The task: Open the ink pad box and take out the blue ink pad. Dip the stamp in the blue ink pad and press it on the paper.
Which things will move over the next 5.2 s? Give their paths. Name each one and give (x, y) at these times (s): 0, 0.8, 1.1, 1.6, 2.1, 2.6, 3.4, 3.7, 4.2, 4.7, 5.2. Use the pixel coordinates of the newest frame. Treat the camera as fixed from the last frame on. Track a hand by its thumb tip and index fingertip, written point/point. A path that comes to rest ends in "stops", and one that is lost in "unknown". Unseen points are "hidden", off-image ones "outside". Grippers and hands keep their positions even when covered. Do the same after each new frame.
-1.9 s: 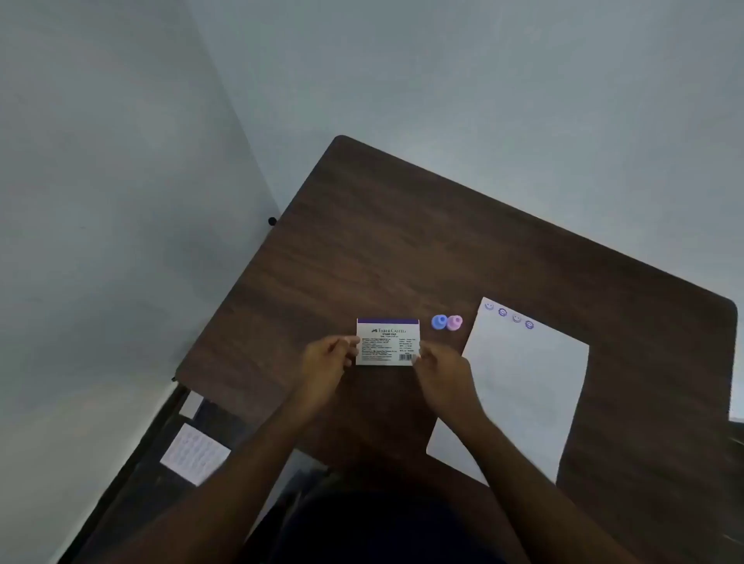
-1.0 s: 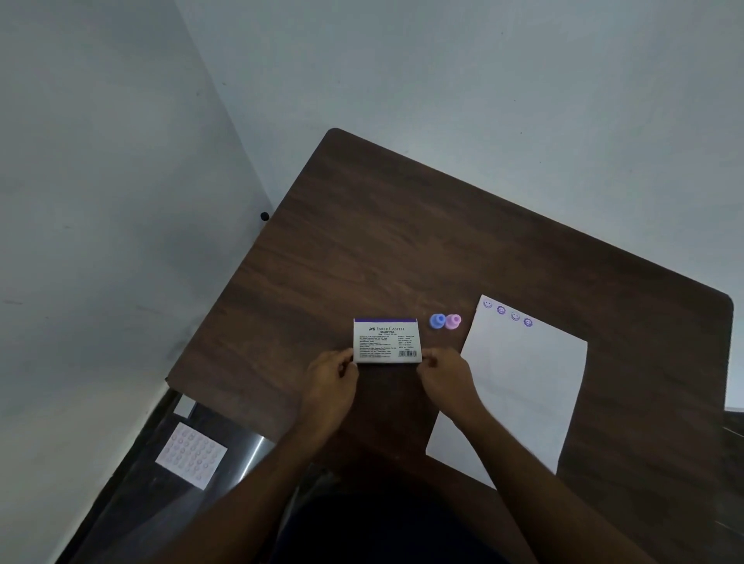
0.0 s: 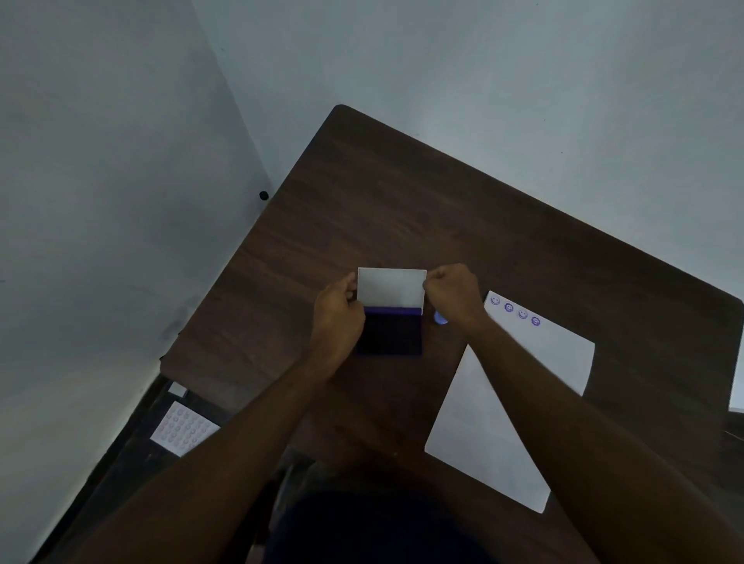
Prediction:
small blue stamp: (441, 317) (441, 317) (441, 317) (444, 310) (458, 308) (461, 323) (464, 321) (461, 319) (445, 324) (416, 323) (408, 321)
round blue stamp cap: hidden hidden hidden hidden (446, 306) (449, 322) (452, 318) (449, 317) (397, 323) (328, 340) (322, 338)
left hand: (356, 301)/(357, 274) (355, 302)/(359, 280) (380, 313)/(386, 286) (393, 324)/(403, 297) (445, 319)/(428, 286) (448, 328)/(437, 305) (454, 326)/(445, 305) (450, 322)/(439, 303) (403, 336)/(396, 311) (334, 351)/(325, 333) (327, 347)/(319, 329)
right hand: (436, 289)/(438, 295) (452, 297)/(449, 294) (435, 325)/(452, 318) (439, 311)/(445, 320) (463, 309)/(461, 299) (468, 323)/(460, 313) (468, 318)/(459, 311) (464, 316)/(455, 310) (449, 326)/(441, 318) (423, 324)/(410, 315) (415, 323)/(404, 315)

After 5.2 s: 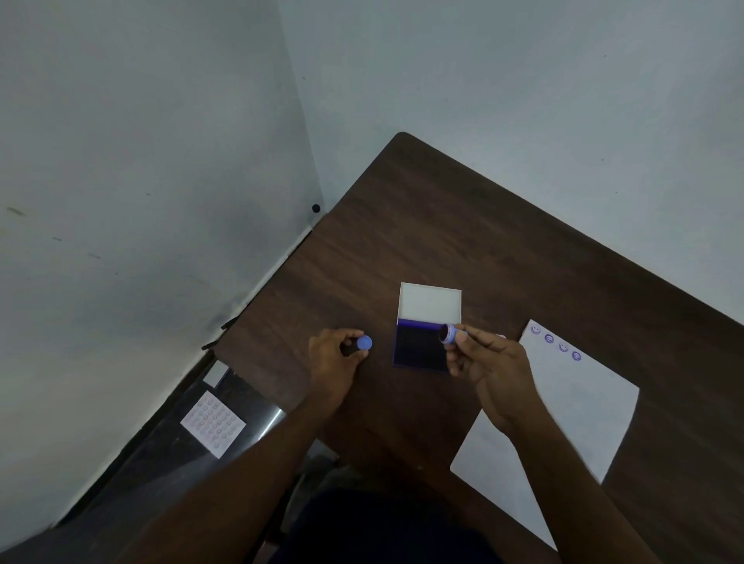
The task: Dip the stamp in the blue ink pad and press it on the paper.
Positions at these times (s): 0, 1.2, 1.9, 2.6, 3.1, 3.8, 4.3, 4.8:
small blue stamp: (452, 334) (502, 339) (478, 340) (423, 345) (421, 345) (421, 342) (420, 346) (481, 362)
left hand: (367, 352)/(362, 334) (509, 361)/(502, 315) (461, 362)/(450, 321) (409, 372)/(401, 318) (406, 374)/(400, 319) (407, 370)/(400, 315) (403, 377)/(399, 322) (415, 373)/(407, 315)
right hand: (459, 337)/(449, 328) (502, 340)/(480, 320) (486, 342)/(466, 332) (411, 368)/(422, 341) (411, 365)/(420, 337) (413, 361)/(422, 334) (414, 367)/(419, 338) (477, 360)/(480, 362)

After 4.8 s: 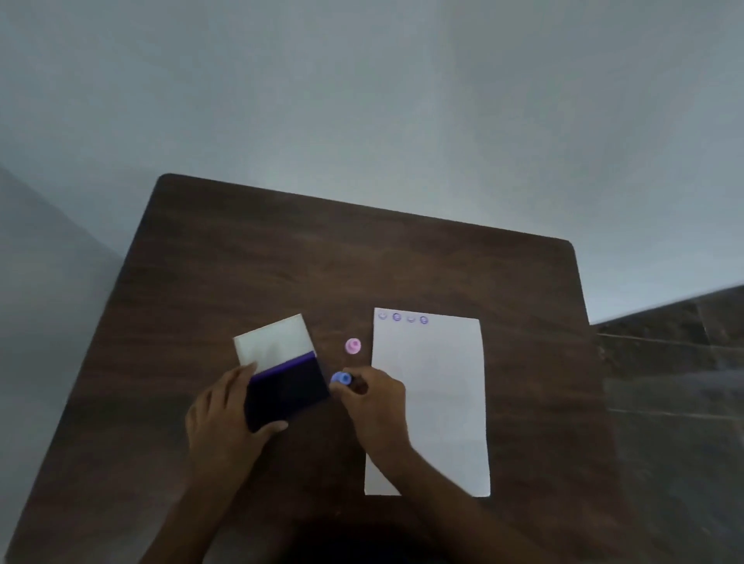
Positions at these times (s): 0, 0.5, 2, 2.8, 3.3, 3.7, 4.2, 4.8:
small blue stamp: (342, 379) (443, 342) (440, 324) (440, 321) (440, 322) (439, 323) (440, 323) (455, 345)
left hand: (287, 427)/(252, 371) (404, 352)/(399, 337) (424, 324)/(414, 314) (424, 324)/(419, 310) (422, 325)/(412, 316) (421, 324)/(408, 314) (424, 325)/(412, 322) (430, 327)/(425, 306)
right hand: (336, 381)/(341, 379) (439, 339)/(444, 344) (432, 324)/(441, 326) (431, 321)/(443, 326) (430, 320)/(441, 325) (430, 320)/(442, 324) (427, 321)/(439, 324) (449, 344)/(455, 344)

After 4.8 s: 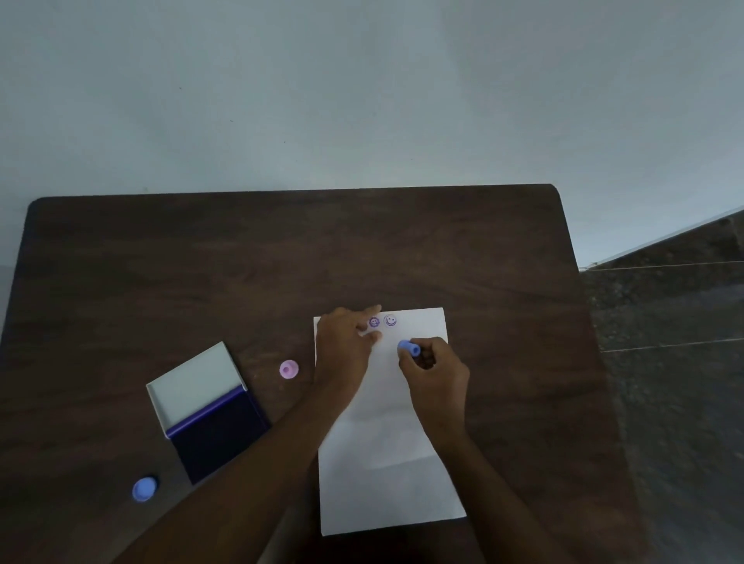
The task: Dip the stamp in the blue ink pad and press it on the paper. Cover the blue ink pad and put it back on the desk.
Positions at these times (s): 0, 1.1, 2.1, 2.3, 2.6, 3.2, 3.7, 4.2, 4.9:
small blue stamp: (409, 349) (308, 388) (196, 465) (188, 473) (173, 480) (163, 495) (170, 481) (243, 377) (261, 359)
round blue stamp cap: (144, 488) (144, 488) (131, 494) (129, 493) (142, 494) (162, 495) (177, 478) (243, 378) hidden
left hand: (380, 330)/(372, 303) (267, 424)/(251, 410) (135, 503)/(117, 491) (133, 510)/(107, 492) (146, 513)/(119, 491) (159, 523)/(146, 489) (175, 496)/(170, 477) (232, 428)/(211, 400) (248, 390)/(237, 368)
right hand: (401, 349)/(409, 347) (303, 392)/(312, 380) (202, 465)/(201, 446) (193, 472)/(190, 453) (177, 481)/(183, 457) (169, 490)/(178, 471) (169, 478)/(180, 471) (238, 383)/(252, 369) (260, 356)/(267, 356)

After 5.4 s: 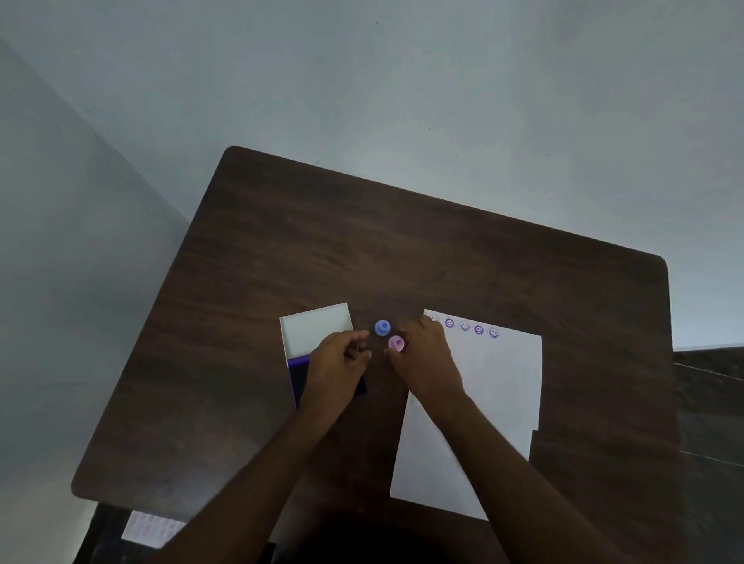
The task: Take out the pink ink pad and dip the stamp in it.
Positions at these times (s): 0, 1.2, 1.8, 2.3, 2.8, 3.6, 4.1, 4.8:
small pink stamp: (396, 343) (405, 361) (380, 366) (343, 382) (337, 390) (351, 396) (337, 370) hidden
round pink stamp cap: hidden (390, 360) (338, 384) (263, 405) (249, 411) stops
left hand: (367, 351)/(362, 331) (388, 370)/(375, 345) (344, 399)/(333, 371) (269, 411)/(264, 392) (264, 428)/(251, 393) (358, 426)/(327, 379) (319, 405)/(296, 365) (326, 399)/(304, 354)
right hand: (393, 336)/(401, 337) (407, 358)/(397, 349) (387, 367)/(370, 357) (351, 385)/(333, 379) (337, 397)/(316, 392) (353, 404)/(323, 381) (327, 368)/(336, 375) unknown

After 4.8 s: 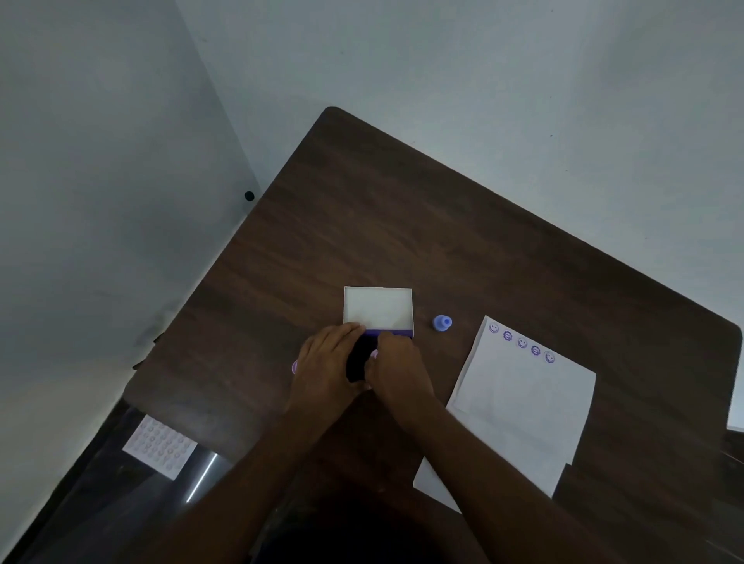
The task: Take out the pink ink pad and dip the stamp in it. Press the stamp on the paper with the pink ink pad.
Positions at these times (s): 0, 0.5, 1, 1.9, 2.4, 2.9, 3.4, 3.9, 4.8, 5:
small pink stamp: hidden hidden (373, 352) (566, 403) (598, 379) (567, 361) (563, 363) (564, 364) hidden hidden
left hand: (373, 375)/(359, 326) (366, 372)/(360, 327) (367, 373)/(357, 327) (491, 383)/(501, 362) (547, 369)/(558, 342) (533, 366)/(548, 341) (532, 368)/(547, 342) (534, 369)/(548, 344) (528, 368)/(549, 345) (525, 372)/(546, 346)

